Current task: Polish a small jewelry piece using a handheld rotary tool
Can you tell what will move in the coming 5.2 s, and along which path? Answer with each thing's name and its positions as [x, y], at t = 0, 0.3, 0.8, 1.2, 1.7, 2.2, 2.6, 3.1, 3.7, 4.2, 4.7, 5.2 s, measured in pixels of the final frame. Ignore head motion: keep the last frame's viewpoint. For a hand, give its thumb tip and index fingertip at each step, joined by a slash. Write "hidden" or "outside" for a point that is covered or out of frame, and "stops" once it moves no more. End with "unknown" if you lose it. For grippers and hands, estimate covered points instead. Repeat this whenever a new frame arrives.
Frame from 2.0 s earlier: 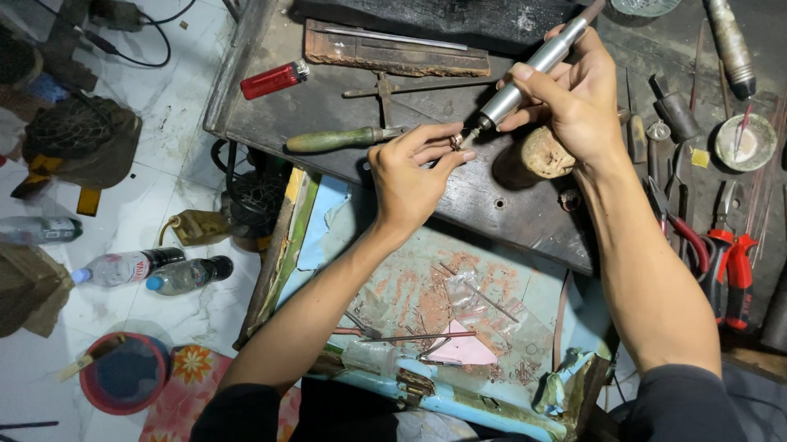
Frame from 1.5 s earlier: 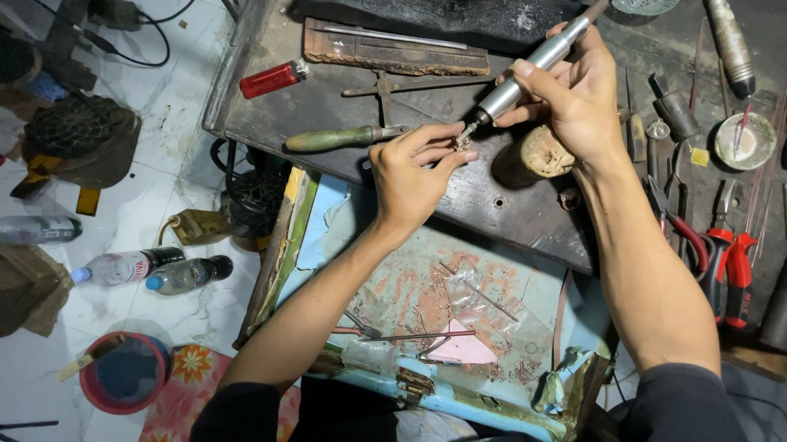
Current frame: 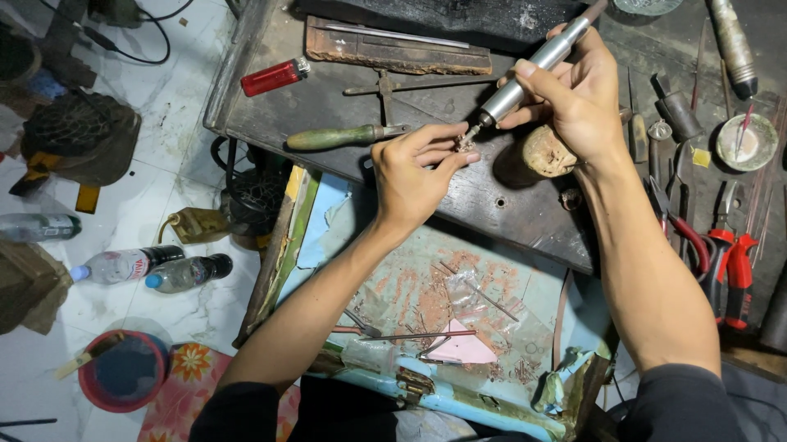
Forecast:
left hand: [478, 155]/[465, 127] [476, 157]/[469, 125] [474, 151]/[460, 135] [473, 153]/[460, 140] [474, 155]/[459, 143] [475, 153]/[461, 138] [474, 155]/[463, 141] [462, 153]/[464, 141] [468, 153]/[464, 144] [468, 151]/[466, 137] [473, 154]/[468, 136] [480, 156]/[466, 143]

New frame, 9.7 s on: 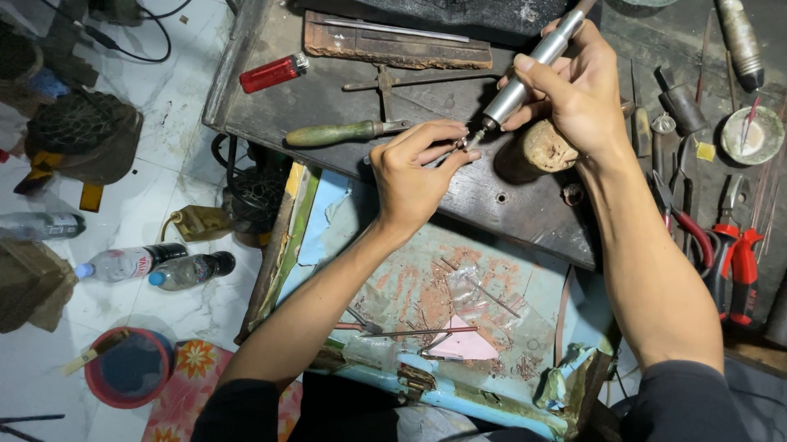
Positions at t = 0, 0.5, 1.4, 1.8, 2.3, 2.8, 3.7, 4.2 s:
silver rotary tool handpiece: [531, 70] [539, 63] [547, 65] [541, 69] [529, 73] [531, 68] [540, 54] [539, 54]
small ornate metal ring: [461, 144] [460, 137] [474, 131] [482, 138] [468, 137] stops
left hand: [479, 153]/[467, 134] [480, 151]/[468, 123] [490, 158]/[478, 140] [486, 149]/[481, 148] [480, 154]/[472, 127] [471, 159]/[470, 123] [467, 150]/[474, 119] [474, 153]/[476, 126]
right hand: [517, 62]/[547, 41] [529, 53]/[556, 33] [537, 54]/[554, 28] [535, 56]/[540, 31] [524, 58]/[515, 49] [522, 88]/[526, 50] [525, 73]/[539, 35] [522, 73]/[537, 37]

